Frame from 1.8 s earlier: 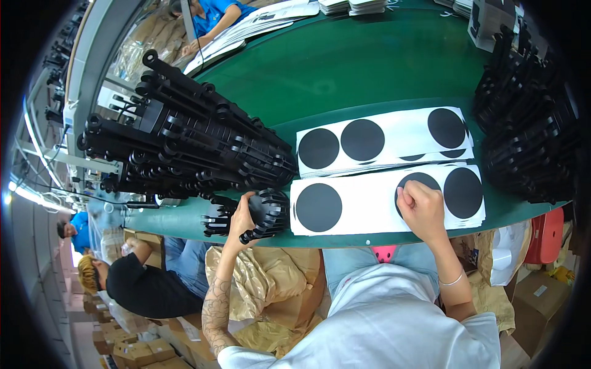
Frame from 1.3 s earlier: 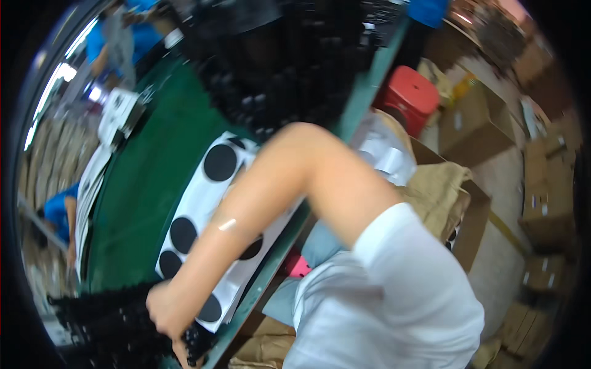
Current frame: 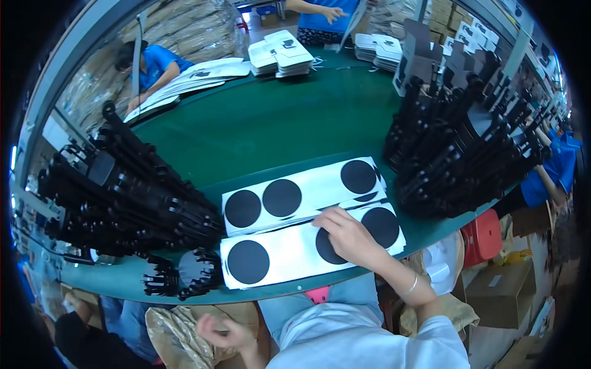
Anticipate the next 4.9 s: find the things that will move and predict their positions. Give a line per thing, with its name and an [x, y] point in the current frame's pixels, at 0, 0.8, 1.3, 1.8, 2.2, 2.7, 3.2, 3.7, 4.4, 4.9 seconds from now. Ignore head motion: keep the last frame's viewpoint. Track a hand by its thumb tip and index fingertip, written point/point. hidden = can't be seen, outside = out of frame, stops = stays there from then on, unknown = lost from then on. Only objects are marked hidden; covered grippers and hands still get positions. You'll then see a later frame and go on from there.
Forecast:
black round adhesive pad: [333, 244] [389, 227] [366, 239] hidden hidden hidden hidden [307, 281] stops
left hand: [220, 317]/[216, 312] [328, 272]/[314, 250] [164, 307]/[140, 294] [215, 271]/[200, 227] [231, 279]/[216, 234] [230, 283]/[205, 241] [162, 335]/[118, 292] [245, 292]/[266, 243] [253, 293]/[277, 240] [282, 298]/[277, 242]
right hand: [327, 234]/[316, 223] [404, 218]/[401, 217] [377, 230]/[379, 220] [176, 257]/[146, 261] [154, 259]/[132, 258] [143, 276]/[131, 269] [214, 307]/[197, 293] [334, 282]/[343, 278] [332, 279]/[345, 275] [327, 280]/[341, 280]

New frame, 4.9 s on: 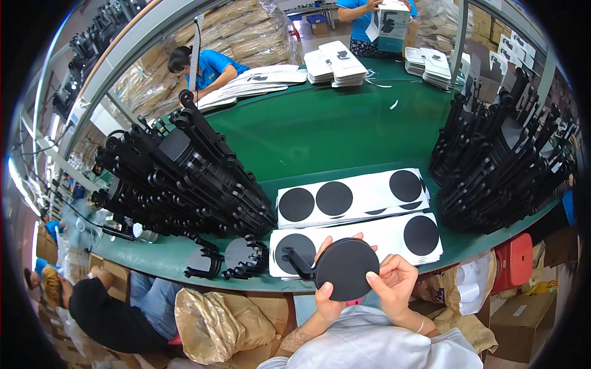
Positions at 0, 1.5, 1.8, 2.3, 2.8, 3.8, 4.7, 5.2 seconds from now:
black round adhesive pad: [349, 269] [215, 269] [217, 269] [236, 249] stops
black round stand base with arm: [346, 268] [212, 271] [214, 270] [235, 252] [240, 254] stops
left hand: [328, 282]/[329, 232] [223, 282]/[213, 249] [217, 277]/[219, 256] [230, 261]/[242, 257] [206, 255]/[198, 238] [245, 288]/[217, 254] [239, 287]/[205, 278] [204, 281]/[195, 244]
right hand: [369, 273]/[381, 274] [390, 232]/[393, 247] [390, 234]/[393, 248] [390, 237]/[394, 251] [391, 238]/[394, 252] [388, 242]/[392, 254] [390, 239]/[393, 253] [383, 243]/[388, 254]

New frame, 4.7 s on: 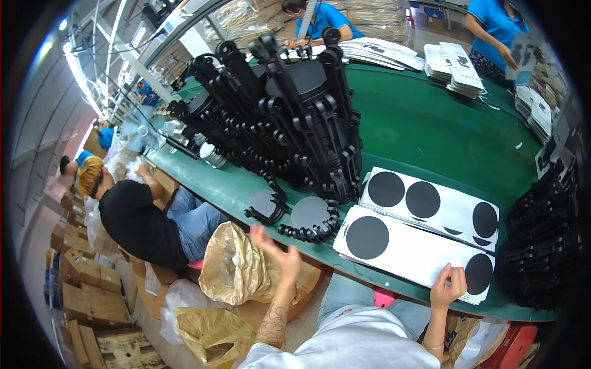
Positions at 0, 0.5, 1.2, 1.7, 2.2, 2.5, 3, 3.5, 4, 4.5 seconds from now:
left hand: [289, 244]/[260, 223] [254, 224]/[260, 185] [241, 205]/[217, 177] [429, 262]/[426, 218] [443, 264]/[433, 221] [436, 258]/[427, 219] [434, 258]/[425, 219] [437, 262]/[426, 223] [439, 266]/[427, 223] [440, 270]/[428, 226]
right hand: [451, 264]/[447, 278] [444, 265]/[443, 277] [471, 269]/[473, 256] [465, 263]/[466, 250] [469, 270]/[470, 258] [470, 272]/[471, 259] [471, 275]/[473, 263] [472, 277]/[475, 266] [472, 276]/[473, 260] [473, 277]/[476, 266]

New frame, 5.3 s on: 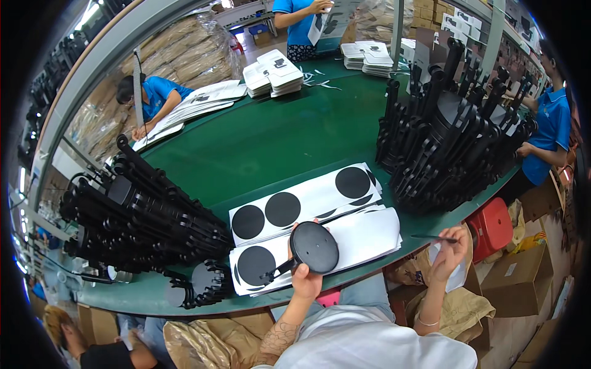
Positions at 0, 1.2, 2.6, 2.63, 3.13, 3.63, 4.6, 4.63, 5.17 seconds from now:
black round adhesive pad: [434, 238] [326, 283] [315, 285] [313, 285] [306, 281] [217, 314] [197, 279] stops
black round stand base with arm: [315, 247] [325, 282] [313, 285] [312, 286] [305, 281] [220, 315] [198, 280] stops
left hand: [306, 266]/[297, 226] [300, 320]/[304, 247] [292, 284]/[307, 251] [291, 302]/[299, 252] [273, 302]/[291, 247] [252, 339]/[193, 294] [196, 263]/[179, 279] [196, 263]/[180, 281] [186, 269]/[179, 266]
right hand: [445, 241]/[453, 241] [353, 281]/[366, 276] [338, 273]/[357, 260] [338, 271]/[359, 257] [338, 250]/[351, 259] [339, 249]/[351, 260] [336, 238]/[350, 245] stops

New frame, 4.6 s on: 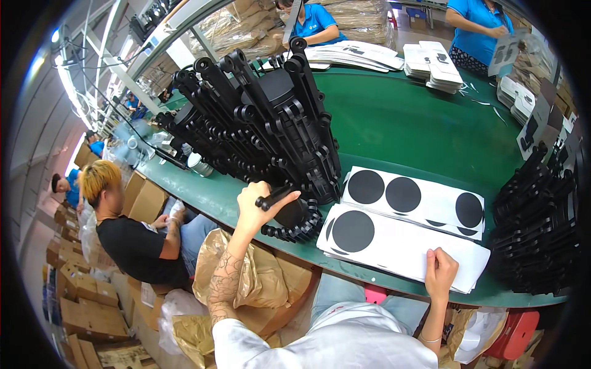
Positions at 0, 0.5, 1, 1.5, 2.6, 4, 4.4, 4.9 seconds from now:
black round adhesive pad: [289, 210] [284, 210] [277, 209] [286, 213] [290, 210] [291, 213] [291, 212] [294, 216]
left hand: [297, 195]/[267, 203] [282, 195]/[275, 188] [272, 189]/[265, 187] [291, 199]/[286, 189] [261, 210]/[285, 214] [266, 202]/[293, 196] [262, 200]/[294, 194] [272, 202]/[295, 199]

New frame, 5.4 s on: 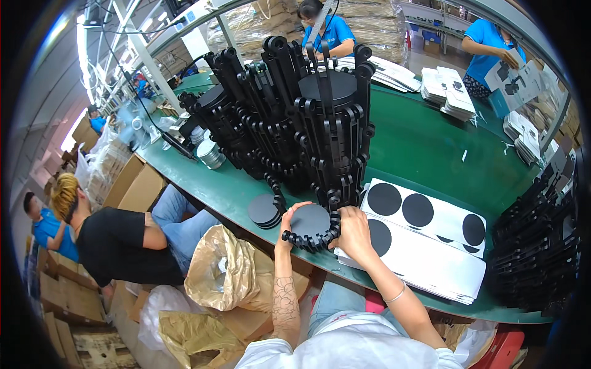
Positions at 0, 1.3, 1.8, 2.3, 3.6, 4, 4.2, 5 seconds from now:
black round stand base with arm: hidden [235, 197] [316, 273] [355, 257] [353, 260] [351, 266] [346, 274] [398, 259]
black round adhesive pad: [377, 238] [377, 238] [388, 256] [383, 259] [387, 262] [388, 265] [397, 268] [434, 272]
white pad backing sheet: [420, 257] [420, 260] [426, 269] [430, 268] [434, 267] [436, 269] [440, 273] [460, 264]
left hand: [291, 208]/[311, 203] [230, 193]/[235, 178] [282, 274]/[324, 233] [361, 272]/[365, 241] [350, 276]/[370, 238] [340, 284]/[374, 246] [333, 286]/[373, 255] [374, 236]/[413, 222]
right hand: [333, 243]/[344, 207] [425, 265]/[430, 255] [417, 281]/[421, 269] [386, 257]/[382, 243] [401, 254]/[406, 253] [396, 258]/[397, 254] [405, 258]/[408, 257] [442, 278]/[447, 278]

